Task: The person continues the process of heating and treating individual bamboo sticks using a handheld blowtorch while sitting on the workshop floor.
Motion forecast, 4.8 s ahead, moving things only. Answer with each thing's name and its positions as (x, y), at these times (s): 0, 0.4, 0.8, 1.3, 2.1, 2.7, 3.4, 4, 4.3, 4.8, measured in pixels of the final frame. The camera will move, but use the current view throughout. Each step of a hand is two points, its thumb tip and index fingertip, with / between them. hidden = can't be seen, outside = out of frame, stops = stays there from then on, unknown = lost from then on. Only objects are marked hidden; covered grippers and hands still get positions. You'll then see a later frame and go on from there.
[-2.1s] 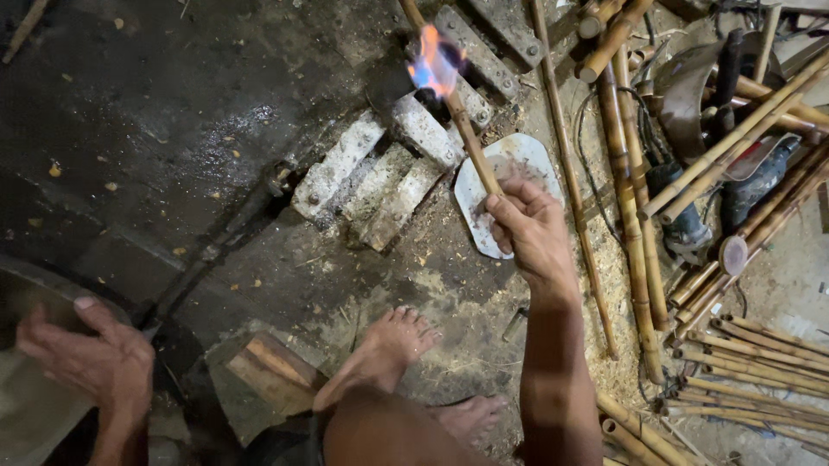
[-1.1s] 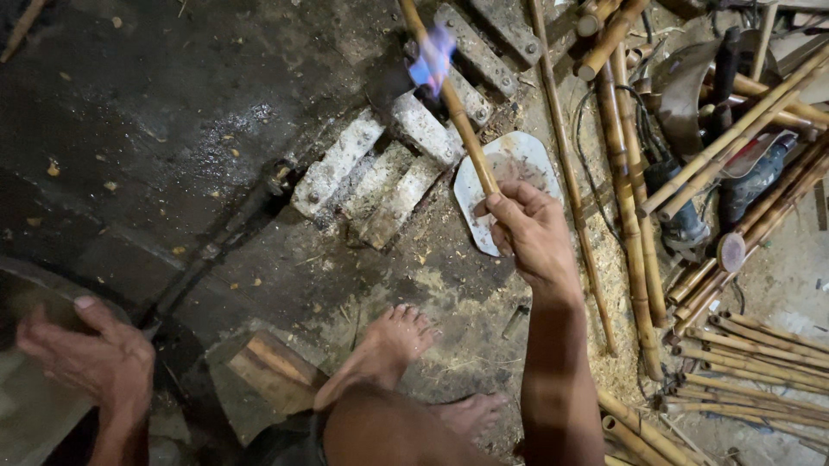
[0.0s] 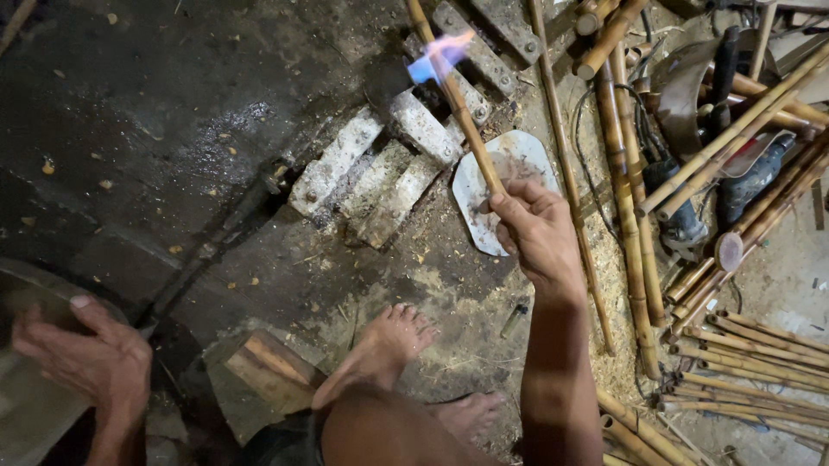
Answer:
right hand: (493, 198)/(495, 193) (486, 196)/(482, 191) (490, 194)/(480, 194) (484, 200)/(490, 188) (486, 203)/(490, 193) (476, 207)/(486, 198) (490, 195)/(469, 197) (493, 193)/(473, 200) (489, 194)/(459, 197) (483, 194)/(477, 194)

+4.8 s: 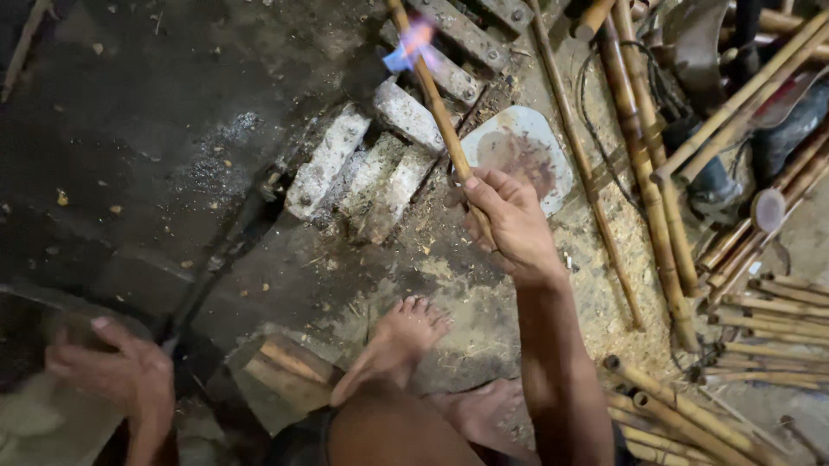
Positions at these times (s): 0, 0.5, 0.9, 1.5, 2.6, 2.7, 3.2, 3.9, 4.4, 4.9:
thin scorched bamboo stick: (425, 80) (469, 55) (460, 57) (467, 53) (457, 39) (437, 30) (428, 35) (416, 76) (430, 83) (434, 88)
left hand: (97, 322)/(67, 329) (189, 287)/(150, 277) (408, 223)/(387, 191) (526, 126)/(512, 74) (400, 255)/(398, 242) (384, 251)/(383, 238) (373, 247)/(372, 230) (116, 273)/(109, 277) (77, 324)/(77, 351) (385, 163)/(391, 133)
right hand: (465, 182)/(460, 182) (580, 138)/(582, 141) (567, 151)/(576, 165) (564, 160)/(567, 181) (520, 154)/(505, 143) (492, 171)/(475, 152) (491, 190)/(474, 147) (487, 236)/(481, 211) (507, 224)/(512, 204) (504, 225)/(514, 202)

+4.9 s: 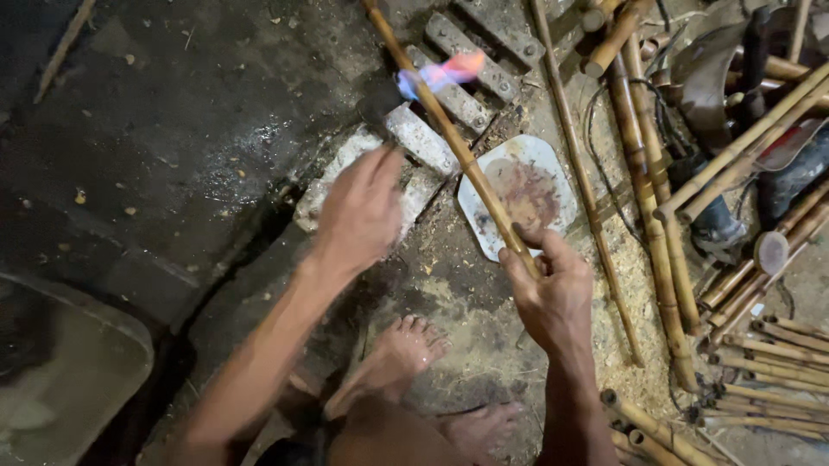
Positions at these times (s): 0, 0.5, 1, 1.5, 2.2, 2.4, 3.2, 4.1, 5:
thin scorched bamboo stick: (442, 119) (434, 122) (438, 114) (434, 112) (430, 97) (427, 87) (435, 93) (438, 98) (444, 103)
left hand: (390, 188)/(398, 159) (408, 241)/(427, 213) (364, 254)/(376, 238) (361, 260)/(372, 249) (356, 259)/(367, 247) (357, 260)/(367, 248) (361, 263)/(371, 253) (364, 262)/(372, 253) (349, 253)/(353, 233)
right hand: (503, 255)/(514, 233) (508, 246)/(501, 239) (509, 239)/(497, 247) (518, 226)/(505, 239) (506, 245)/(523, 215) (517, 233)/(526, 218) (523, 237)/(523, 234) (518, 243)/(536, 226) (523, 257)/(535, 232)

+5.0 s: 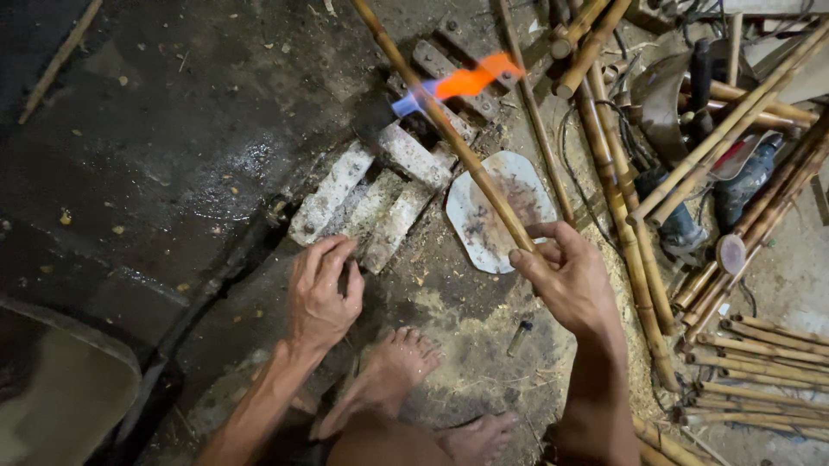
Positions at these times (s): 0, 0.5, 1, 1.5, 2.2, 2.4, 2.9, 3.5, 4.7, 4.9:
thin scorched bamboo stick: (439, 119) (444, 116) (445, 119) (450, 122) (450, 122) (450, 123) (447, 125) (445, 127) (452, 131) (452, 132)
right hand: (517, 258)/(527, 235) (530, 247)/(539, 239) (526, 252)/(535, 233) (535, 243)/(525, 243) (528, 257)/(545, 235) (525, 256)/(541, 233) (520, 249)/(515, 251) (516, 255)/(510, 252) (523, 255)/(515, 247) (523, 252)/(513, 246)

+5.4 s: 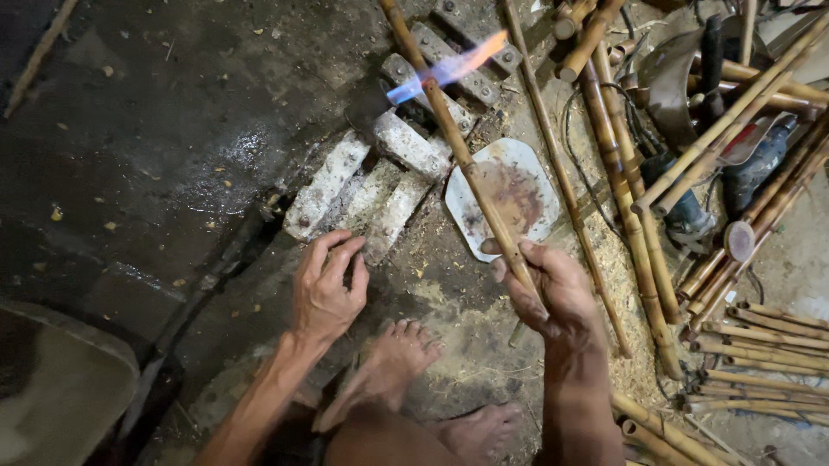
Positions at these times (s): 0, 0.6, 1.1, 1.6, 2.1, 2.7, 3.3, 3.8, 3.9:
thin scorched bamboo stick: (447, 122) (455, 95) (446, 85) (447, 83) (523, 101) (625, 102) (647, 106) (653, 111) (647, 113)
left hand: (357, 256)/(362, 243) (395, 250)/(399, 235) (450, 223)/(460, 213) (511, 185)/(505, 166) (484, 278)/(478, 267) (458, 288)/(457, 270) (449, 287)/(448, 269) stops
right hand: (525, 243)/(493, 252) (591, 199)/(589, 202) (581, 219)/(581, 219) (585, 211)/(585, 211) (542, 231)/(529, 212) (692, 185)/(597, 144) (710, 197)/(606, 125) (711, 198)/(605, 133) (705, 190)/(601, 137)

